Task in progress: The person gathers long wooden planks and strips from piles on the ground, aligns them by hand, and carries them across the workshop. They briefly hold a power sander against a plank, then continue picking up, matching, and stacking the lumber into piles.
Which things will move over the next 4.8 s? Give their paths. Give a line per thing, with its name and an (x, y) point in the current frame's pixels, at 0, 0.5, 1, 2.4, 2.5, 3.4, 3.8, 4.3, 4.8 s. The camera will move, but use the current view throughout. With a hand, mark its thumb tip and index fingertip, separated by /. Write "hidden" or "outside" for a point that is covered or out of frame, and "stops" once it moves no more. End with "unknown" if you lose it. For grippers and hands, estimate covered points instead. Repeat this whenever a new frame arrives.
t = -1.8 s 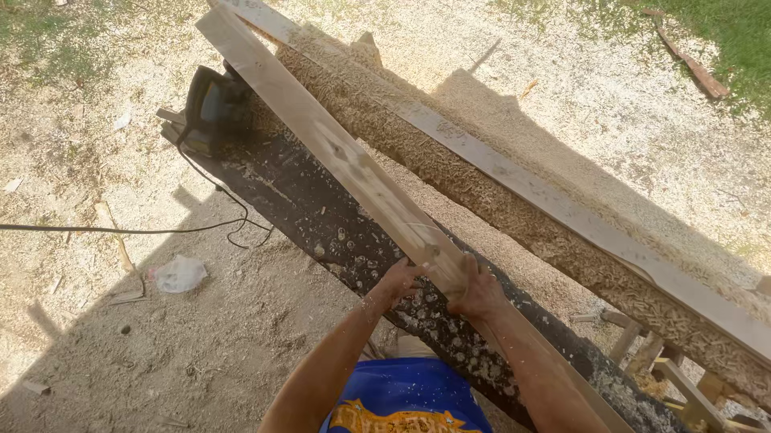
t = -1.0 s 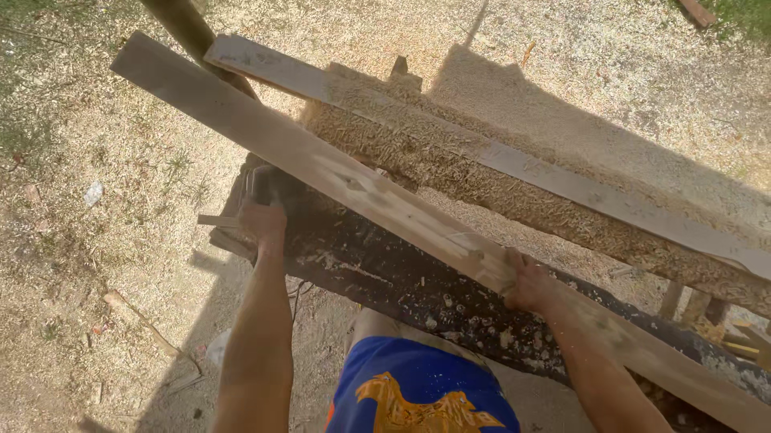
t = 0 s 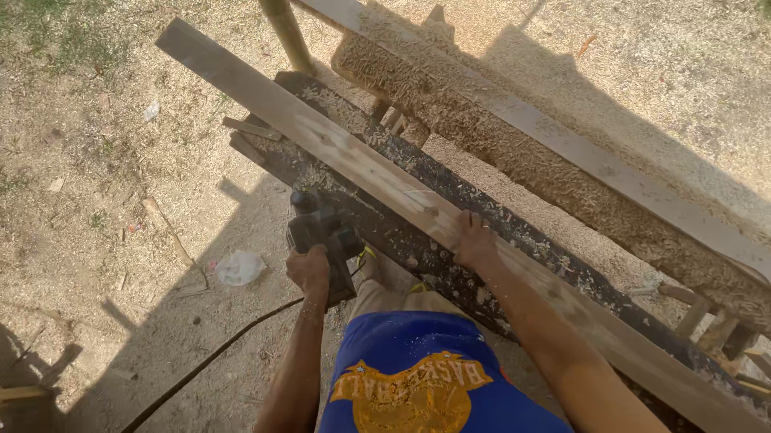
long pale wooden plank: (452, 229) (435, 211) (444, 221) (444, 221) (444, 221) hidden hidden hidden hidden
dark green corded electric planer: (322, 238) (317, 247) (348, 262) (365, 252) stops
left hand: (320, 246)/(313, 245) (320, 252)/(309, 257) (352, 260)/(342, 264) (369, 278)/(368, 267) (357, 298)/(358, 287) outside outside outside outside
right hand: (453, 252)/(464, 205) (420, 253)/(428, 211) (368, 245)/(377, 222) (371, 283)/(374, 274) (352, 304)/(356, 300) outside outside outside outside

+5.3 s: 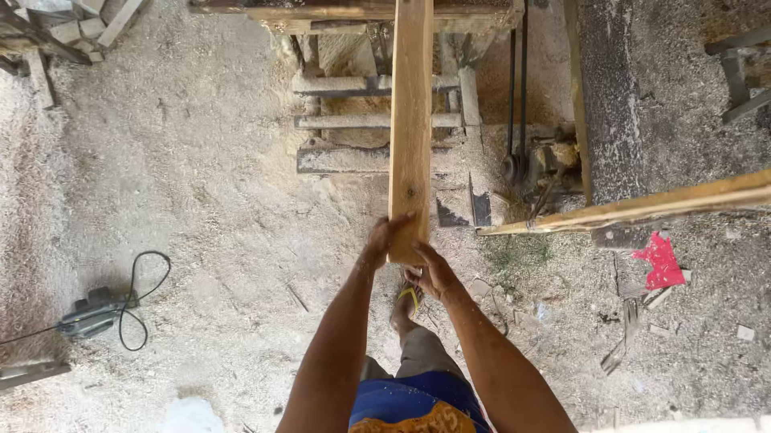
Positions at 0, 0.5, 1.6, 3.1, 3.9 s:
thick brown knotted wooden plank: (411, 126) (396, 252) outside outside outside
left hand: (410, 205)/(413, 210) (400, 354)/(395, 343) outside outside outside
right hand: (411, 239)/(404, 237) (437, 365)/(393, 358) outside unknown

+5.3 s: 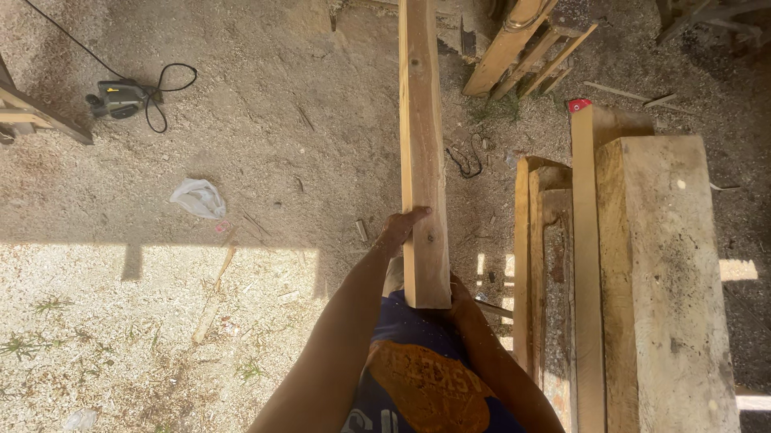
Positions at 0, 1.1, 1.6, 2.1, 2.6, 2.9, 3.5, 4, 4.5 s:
thick brown knotted wooden plank: (423, 154) (426, 170) (420, 146) (419, 133) (418, 125) (418, 126) (421, 130) (423, 115) (421, 100)
left hand: (432, 208)/(428, 216) (426, 239)/(424, 249) (414, 228)/(415, 240) (412, 219)/(415, 234) (411, 211)/(414, 228) (413, 209)/(414, 227) (419, 223)/(415, 234) (418, 214)/(417, 217) (412, 192)/(413, 211)

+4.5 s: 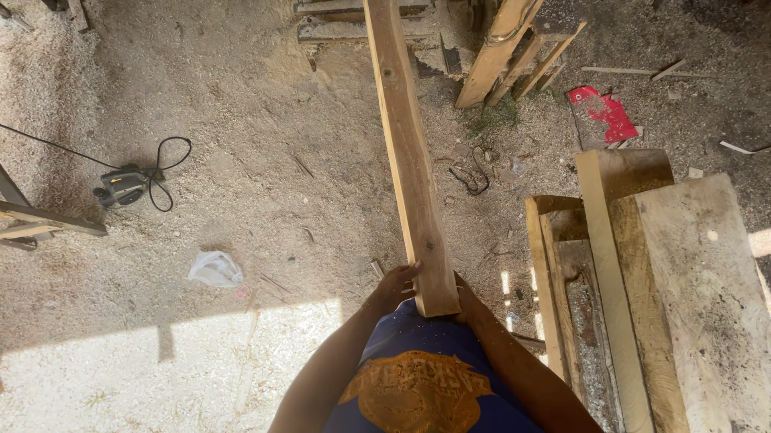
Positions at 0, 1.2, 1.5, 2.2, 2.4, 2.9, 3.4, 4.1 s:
thick brown knotted wooden plank: (410, 159) (404, 129) (403, 122) (400, 106) (400, 110) (398, 104) (399, 114) (400, 111)
left hand: (417, 259)/(422, 270) (413, 222)/(422, 238) (413, 216)/(422, 231) (417, 198)/(421, 214) (414, 199)/(420, 214) (412, 205)/(415, 221) stops

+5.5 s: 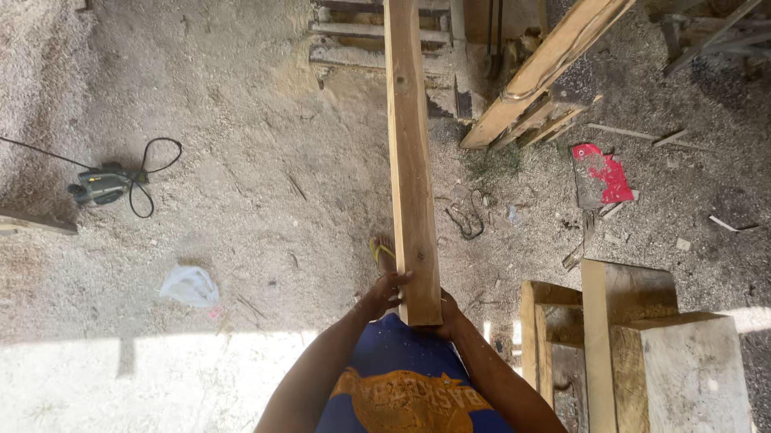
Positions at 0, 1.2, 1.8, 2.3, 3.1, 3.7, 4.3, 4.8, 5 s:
thick brown knotted wooden plank: (410, 164) (408, 150) (406, 136) (407, 127) (406, 113) (406, 104) (405, 85) (405, 79) (404, 73)
left hand: (413, 270)/(413, 274) (408, 248)/(410, 262) (405, 235)/(404, 245) (406, 222)/(406, 235) (403, 204)/(404, 221) (404, 194)/(402, 212) (404, 180)/(401, 199) (402, 172)/(400, 191) (401, 168)/(401, 186)
right hand: (430, 278)/(404, 281) (424, 256)/(400, 263) (422, 241)/(400, 247) (421, 230)/(397, 236) (421, 211)/(396, 222) (421, 202)/(395, 213) (418, 183)/(391, 195) (418, 172)/(392, 186) (417, 170)/(394, 181)

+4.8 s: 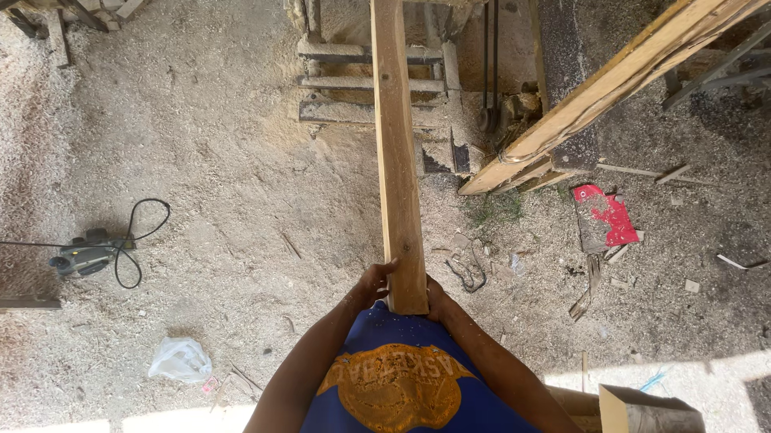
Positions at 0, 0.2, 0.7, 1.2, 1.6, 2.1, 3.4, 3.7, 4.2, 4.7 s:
thick brown knotted wooden plank: (398, 159) (397, 153) (397, 144) (397, 137) (397, 128) (398, 114) (397, 109) (396, 104) (396, 95) (396, 84)
left hand: (398, 257)/(397, 269) (397, 253)/(397, 264) (397, 241)/(397, 255) (397, 232)/(400, 247) (397, 220)/(401, 236) (399, 205)/(399, 222) (396, 208)/(400, 230) (396, 203)/(400, 225) (396, 193)/(398, 214) (396, 180)/(398, 202)
right hand: (415, 258)/(388, 270) (414, 255)/(390, 265) (413, 244)/(386, 256) (414, 233)/(389, 246) (414, 225)/(390, 235) (414, 211)/(389, 220) (412, 215)/(389, 224) (412, 206)/(387, 217) (412, 197)/(390, 207) (410, 185)/(388, 195)

